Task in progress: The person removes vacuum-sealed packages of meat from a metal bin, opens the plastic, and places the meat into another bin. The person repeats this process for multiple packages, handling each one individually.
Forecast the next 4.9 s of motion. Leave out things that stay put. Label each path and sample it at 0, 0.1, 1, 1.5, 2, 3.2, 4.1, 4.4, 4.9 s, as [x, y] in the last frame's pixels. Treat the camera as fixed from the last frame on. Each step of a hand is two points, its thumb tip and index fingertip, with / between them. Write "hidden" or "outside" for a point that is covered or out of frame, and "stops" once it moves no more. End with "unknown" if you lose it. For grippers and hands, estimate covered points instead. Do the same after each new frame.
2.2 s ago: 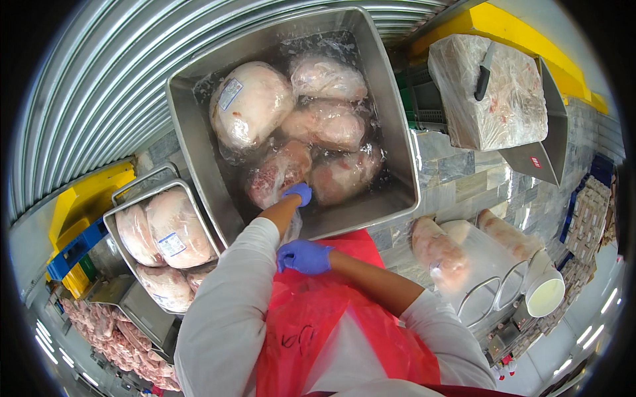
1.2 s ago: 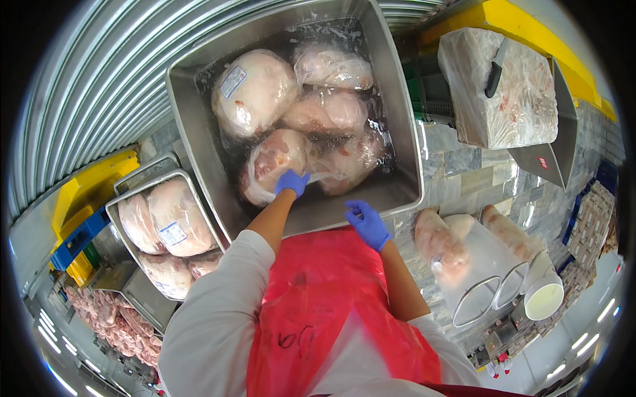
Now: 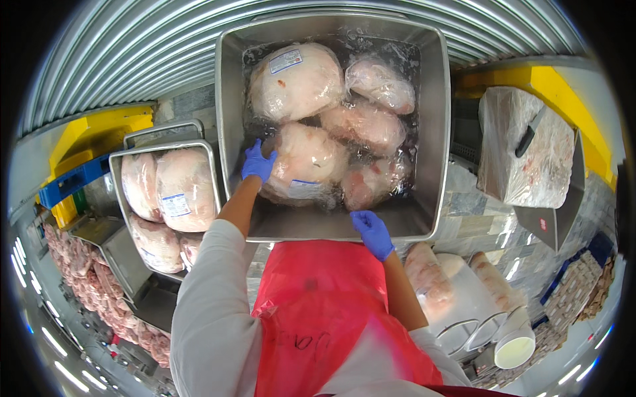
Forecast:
large raw pork leg: [306, 162] [307, 162] [304, 163] [311, 171] [307, 168] [300, 155] [294, 158] [292, 152] [295, 159]
clear plastic wrap with label: [304, 173] [306, 173] [308, 183] [308, 194] [295, 192] [294, 177] [249, 150] [274, 146] [283, 159]
left hand: [273, 154]/[257, 143] [268, 155]/[257, 152] [310, 209]/[302, 216] [299, 240]/[291, 250] [276, 199]/[273, 212] [292, 165]/[290, 162] [223, 125]/[219, 125] [300, 170]/[293, 161] [305, 182]/[294, 172]
right hand: [354, 220]/[353, 216] [361, 222]/[360, 219] [335, 192]/[342, 162] [351, 163]/[355, 143] [319, 211]/[323, 206] [281, 212]/[289, 192] [279, 203]/[276, 203] [238, 180]/[236, 180] [239, 195]/[242, 197]

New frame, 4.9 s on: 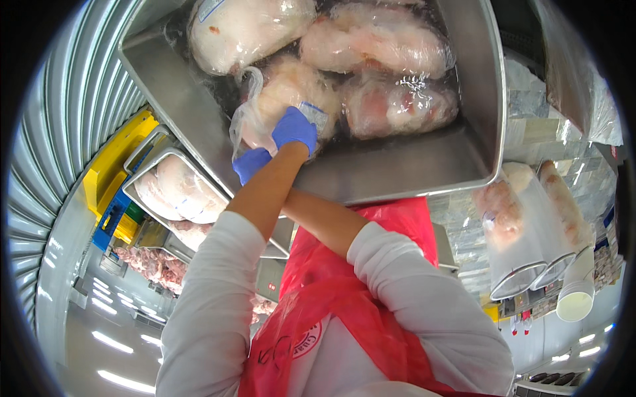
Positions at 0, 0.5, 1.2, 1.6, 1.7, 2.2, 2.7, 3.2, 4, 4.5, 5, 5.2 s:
large raw pork leg: [288, 104] [289, 107] [287, 110] [291, 117] [293, 119] [296, 121] [293, 122] [285, 122] [298, 109] [288, 101] [273, 111] [260, 116]
clear plastic wrap with label: [273, 111] [277, 117] [276, 117] [281, 123] [284, 125] [288, 126] [286, 128] [277, 126] [283, 134] [310, 100] [316, 152] [314, 177]
left hand: [313, 126]/[296, 119] [295, 137]/[291, 134] [322, 154]/[317, 152] [329, 162]/[325, 158] [341, 158]/[337, 154] [334, 159]/[331, 156] [350, 117]/[339, 115] [329, 81]/[327, 85] [269, 144]/[277, 144] [318, 103]/[324, 110] [306, 174]/[313, 175] [326, 199]/[329, 206]
right hand: [240, 174]/[244, 175] [215, 191]/[216, 182] [322, 99]/[338, 89] [330, 112]/[338, 103] [333, 117]/[337, 111] [342, 119]/[344, 119] [337, 135]/[335, 128] [331, 126]/[332, 122] [317, 172]/[312, 171] [337, 149]/[332, 148] [328, 122]/[310, 105] [364, 149]/[358, 134]

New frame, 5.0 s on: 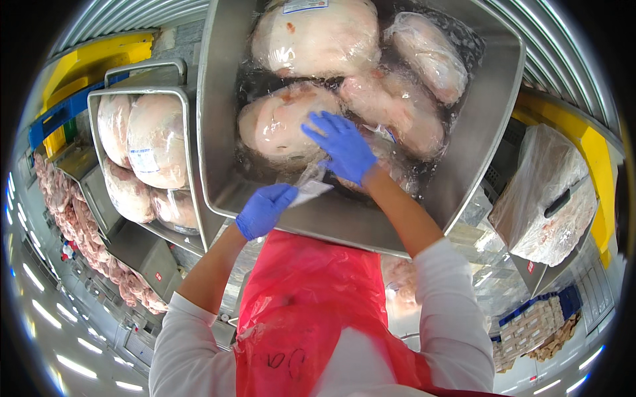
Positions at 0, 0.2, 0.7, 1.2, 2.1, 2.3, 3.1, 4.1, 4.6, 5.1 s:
large raw pork leg: [290, 123] [288, 122] [287, 130] [291, 132] [295, 124] [288, 125] [279, 126] [275, 133] [260, 165] [289, 141]
clear plastic wrap with label: [308, 179] [301, 199] [291, 216] [274, 172] [310, 156] [311, 172] [313, 96] [315, 104] [231, 120] [302, 96]
left hand: [292, 193]/[292, 196] [305, 222]/[300, 228] [275, 253]/[270, 257] [256, 185]/[254, 168] [320, 175]/[323, 168] [316, 204]/[321, 202] [331, 129]/[317, 122] [326, 178]/[328, 190] [205, 129]/[207, 177] [307, 148]/[306, 123]
right hand: [323, 158]/[319, 136] [330, 193]/[329, 178] [314, 175]/[313, 165] [301, 186]/[309, 184] [342, 212]/[352, 202] [340, 185]/[341, 160] [321, 65]/[313, 67] [332, 96]/[328, 85] [286, 180]/[302, 141] [369, 155]/[357, 162]

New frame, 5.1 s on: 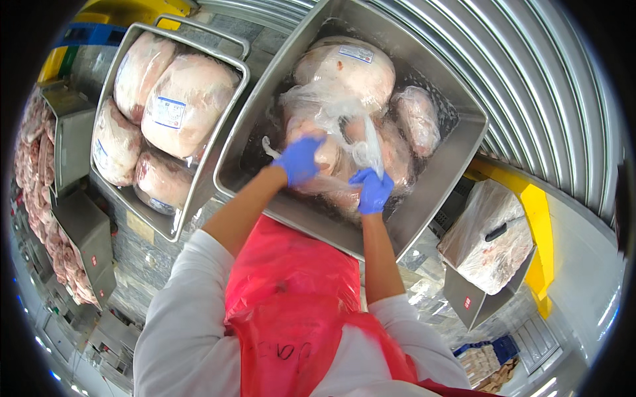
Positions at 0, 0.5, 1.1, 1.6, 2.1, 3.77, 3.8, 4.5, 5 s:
large raw pork leg: [312, 147] [288, 143] [292, 170] [292, 157] [296, 155] [310, 149] [311, 149] [342, 179] [316, 149]
clear plastic wrap with label: [336, 117] [341, 125] [413, 216] [455, 272] [436, 270] [362, 255] [361, 256] [417, 297] [397, 291]
left hand: [325, 156]/[330, 138] [319, 182]/[319, 186] [387, 297]/[377, 290] [370, 217]/[364, 205] [320, 195]/[309, 196] [290, 196]/[299, 183] [290, 184]/[298, 172] [334, 222]/[334, 215] [330, 184]/[314, 184]
right hand: [369, 174]/[360, 177] [385, 133]/[376, 136] [508, 290]/[500, 286] [525, 388]/[526, 380] [502, 371]/[505, 368] [343, 305]/[346, 283] [350, 311]/[352, 290] [468, 379]/[465, 373] [445, 362]/[441, 355]

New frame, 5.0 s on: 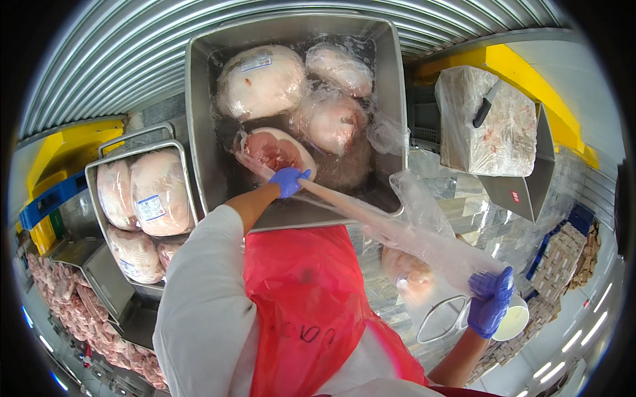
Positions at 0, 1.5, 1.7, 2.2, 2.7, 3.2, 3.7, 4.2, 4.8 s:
large raw pork leg: [277, 157] [289, 156] [287, 154] [274, 162] [264, 166] [283, 164] [284, 163] [301, 156] [276, 156]
clear plastic wrap with label: [412, 230] [407, 206] [407, 206] [384, 190] [338, 175] [334, 194] [337, 189] [329, 192] [338, 191]
left hand: [307, 175]/[297, 184] [286, 158]/[284, 142] [273, 177]/[269, 173] [358, 175]/[353, 190] [348, 188]/[339, 188] [276, 171]/[282, 163] [297, 208]/[305, 212] [323, 152]/[343, 165] [299, 180]/[293, 179]
right hand: [497, 276]/[491, 270] [536, 258]/[526, 259] [531, 249]/[521, 264] [481, 222]/[482, 225] [312, 204]/[316, 190] [331, 227]/[336, 224] [349, 204]/[353, 191] [285, 229]/[289, 228] [313, 231]/[315, 224]

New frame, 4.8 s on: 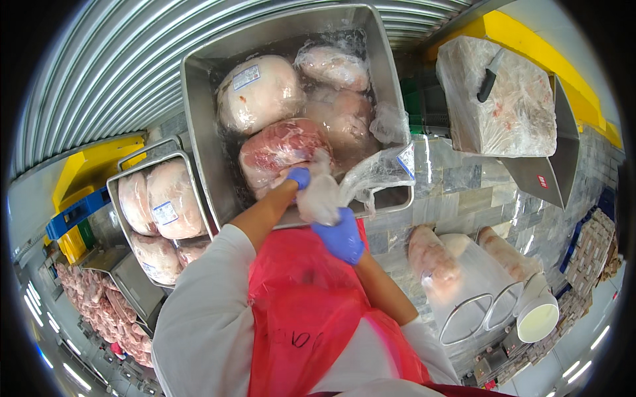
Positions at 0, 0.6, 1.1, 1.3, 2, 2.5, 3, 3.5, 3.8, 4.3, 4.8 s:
large raw pork leg: [285, 156] [299, 159] [312, 158] [311, 159] [314, 153] [324, 157] [320, 157] [322, 155] [317, 156] [316, 152] [313, 146]
clear plastic wrap with label: [343, 186] [372, 197] [369, 168] [373, 166] [383, 162] [387, 158] [386, 142] [369, 128] [325, 113] [348, 100] [352, 129]
left hand: [309, 177]/[304, 177] [294, 191]/[291, 180] [307, 184]/[307, 169] [300, 173]/[302, 166] [313, 181]/[293, 173] [310, 183]/[308, 181] [306, 168]/[309, 171] [322, 191]/[303, 193] [313, 188]/[308, 191] [300, 163]/[308, 162] [310, 141]/[315, 142]
right hand: [308, 227]/[310, 219] [373, 222]/[380, 204] [363, 176]/[368, 149] [389, 164]/[394, 145] [446, 147]/[445, 143] [430, 136]/[430, 129] [428, 122]/[431, 112] [375, 92]/[376, 85] [303, 77]/[305, 77] [348, 81]/[357, 81] [341, 185]/[356, 180]

